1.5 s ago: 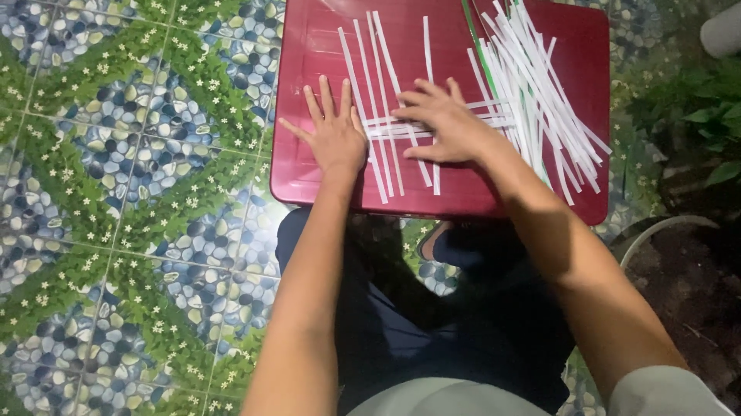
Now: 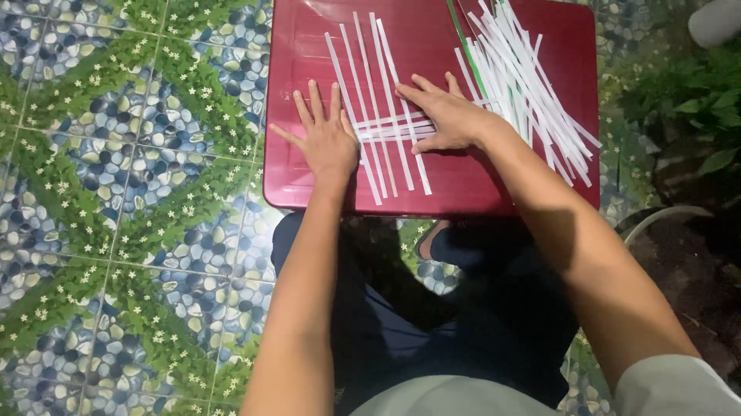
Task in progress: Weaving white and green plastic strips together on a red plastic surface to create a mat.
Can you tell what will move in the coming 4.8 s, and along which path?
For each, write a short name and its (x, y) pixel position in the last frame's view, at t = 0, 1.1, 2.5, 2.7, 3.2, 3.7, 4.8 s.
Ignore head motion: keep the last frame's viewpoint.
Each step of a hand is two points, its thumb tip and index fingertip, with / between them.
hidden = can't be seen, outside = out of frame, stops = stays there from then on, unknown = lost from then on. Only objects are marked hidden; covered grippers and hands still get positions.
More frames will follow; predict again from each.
white plastic strip: hidden hidden (570, 116) (612, 145) (539, 177) (501, 181) (514, 174)
left hand: (344, 111)/(335, 82) (333, 110)/(316, 72) (426, 154)/(429, 123) (419, 151)/(421, 120) (416, 151)/(422, 127) (412, 151)/(417, 131) (414, 151)/(407, 124)
right hand: (414, 156)/(398, 87) (498, 138)/(503, 109) (576, 147)/(569, 118) (606, 152)/(606, 131) (550, 146)/(540, 144) (472, 152)/(460, 144) (477, 142)/(467, 150)

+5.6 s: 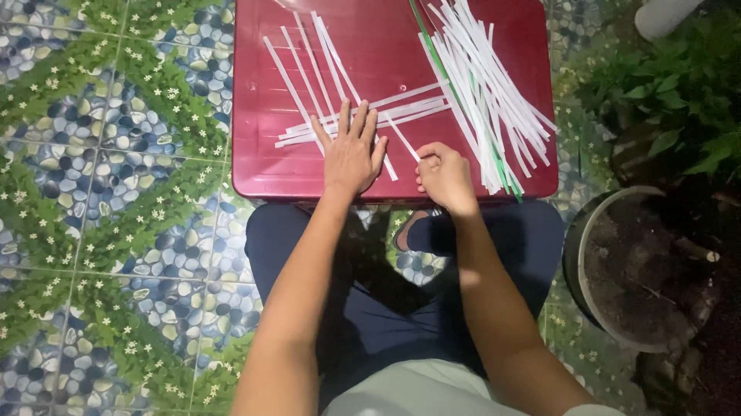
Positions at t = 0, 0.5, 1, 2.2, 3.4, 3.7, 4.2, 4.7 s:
white plastic strip: (440, 185) (442, 182) (435, 177) (425, 175) (439, 182) (435, 181) (422, 170) (420, 167)
right hand: (424, 165)/(415, 158) (429, 164)/(418, 158) (424, 159)/(416, 155) (414, 157)/(408, 150) (430, 163)/(422, 156) (428, 163)/(420, 155) (413, 152)/(406, 146) (410, 149)/(403, 144)

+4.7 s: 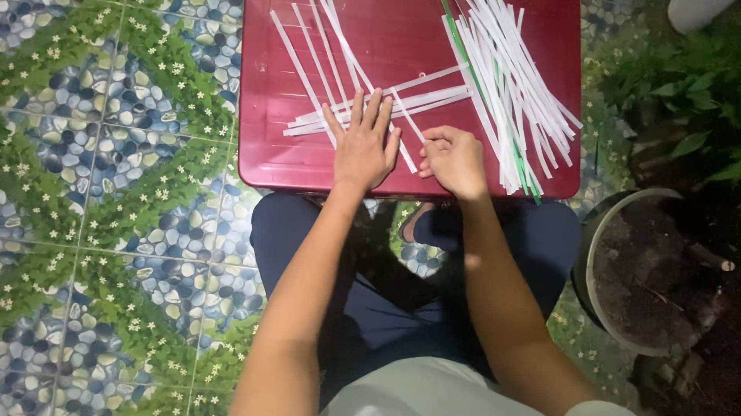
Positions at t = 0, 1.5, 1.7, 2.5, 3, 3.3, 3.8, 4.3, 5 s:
white plastic strip: (438, 163) (442, 163) (440, 160) (445, 150) (430, 146) (420, 136) (413, 130) (408, 123) (401, 112)
left hand: (400, 129)/(391, 99) (400, 130)/(396, 101) (399, 131)/(397, 103) (400, 130)/(397, 103) (397, 130)/(392, 96) (391, 124)/(370, 90) stops
right hand: (429, 144)/(421, 137) (438, 143)/(431, 139) (432, 140)/(425, 134) (435, 127)/(428, 123) (426, 151)/(425, 132) (414, 137)/(412, 119) (413, 136)/(412, 124) stops

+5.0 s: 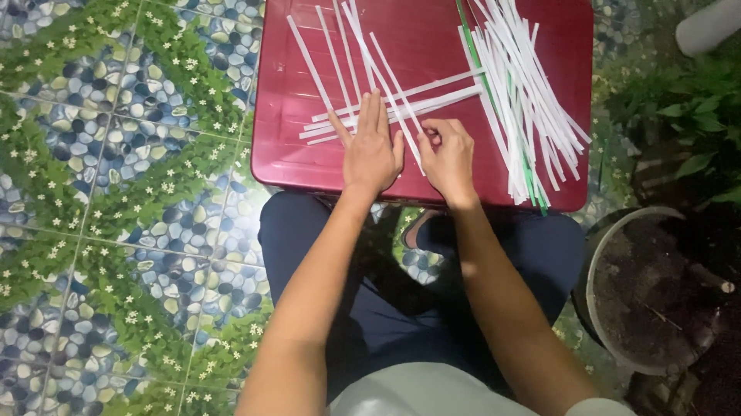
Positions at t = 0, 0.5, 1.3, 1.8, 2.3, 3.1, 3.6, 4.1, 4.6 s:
white plastic strip: (412, 117) (411, 107) (411, 104) (410, 100) (409, 99) stops
left hand: (401, 132)/(382, 98) (401, 133)/(382, 99) (401, 131)/(382, 95) (398, 130)/(381, 97) (397, 131)/(384, 99) (390, 118)/(377, 87) (259, 75)/(229, 23) (316, 110)/(307, 78) (318, 107)/(303, 73)
right hand: (422, 137)/(423, 126) (416, 122)/(416, 113) (418, 108)/(416, 99) (416, 103)/(410, 87) (424, 123)/(411, 94) (412, 126)/(398, 86) (414, 127)/(396, 91) (413, 125)/(397, 93) (359, 158)/(336, 106)

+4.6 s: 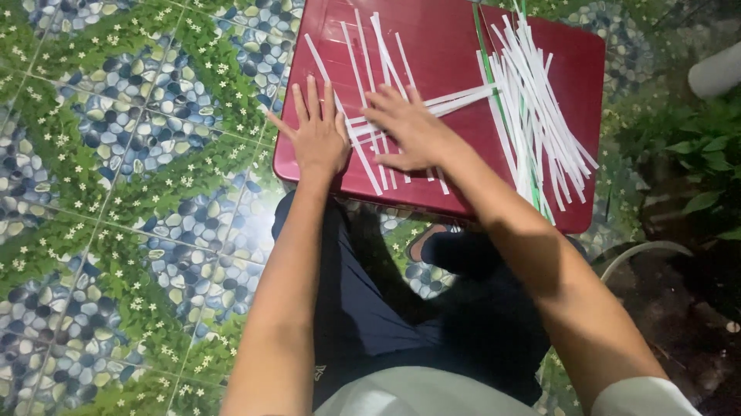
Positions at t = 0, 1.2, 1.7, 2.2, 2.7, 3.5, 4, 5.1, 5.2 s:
white plastic strip: (404, 98) (404, 98) (404, 98) (404, 98) (404, 98) (404, 98) (406, 103) (383, 102) (382, 103)
white plastic strip: (390, 98) (390, 98) (390, 98) (390, 98) (390, 98) (390, 98) (390, 96) (375, 99) (375, 99)
white plastic strip: (374, 99) (374, 99) (374, 99) (378, 100) (375, 96) (359, 103) stops
left hand: (340, 114)/(329, 82) (343, 96)/(324, 71) (350, 110)/(345, 72) (357, 111)/(356, 74) (354, 106)/(343, 72) (347, 115)/(341, 73) stops
right hand: (374, 163)/(357, 113) (364, 170)/(344, 106) (382, 158)/(366, 103) (381, 159)/(366, 103) (369, 163)/(359, 104) (375, 155)/(363, 102) (403, 145)/(391, 98) (396, 143)/(383, 100) (393, 143)/(382, 101)

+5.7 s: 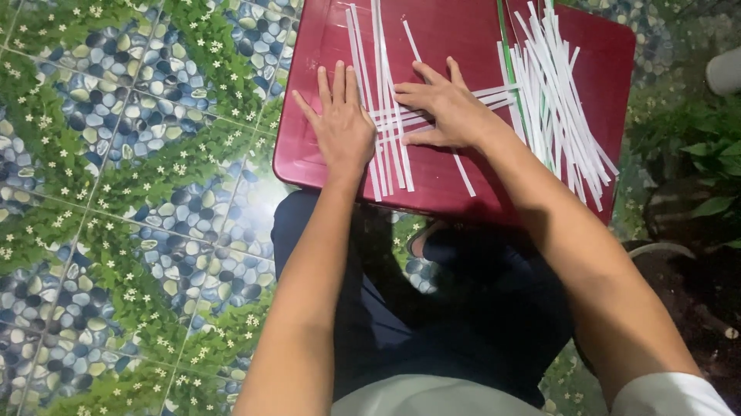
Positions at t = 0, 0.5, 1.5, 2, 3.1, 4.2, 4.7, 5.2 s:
white plastic strip: (438, 110) (438, 110) (430, 112) (397, 114) (400, 114) (398, 107) stops
left hand: (355, 112)/(350, 65) (354, 112)/(350, 65) (355, 113)/(350, 65) (355, 111)/(350, 66) (357, 110)/(349, 73) (353, 106)/(352, 81) (352, 109)/(354, 83) (415, 82)/(410, 40)
right hand: (403, 146)/(395, 97) (410, 146)/(399, 93) (440, 147)/(425, 96) (409, 149)/(396, 99) (404, 143)/(395, 97) (511, 125)/(527, 108) (546, 117)/(544, 119) (561, 120)/(563, 117)

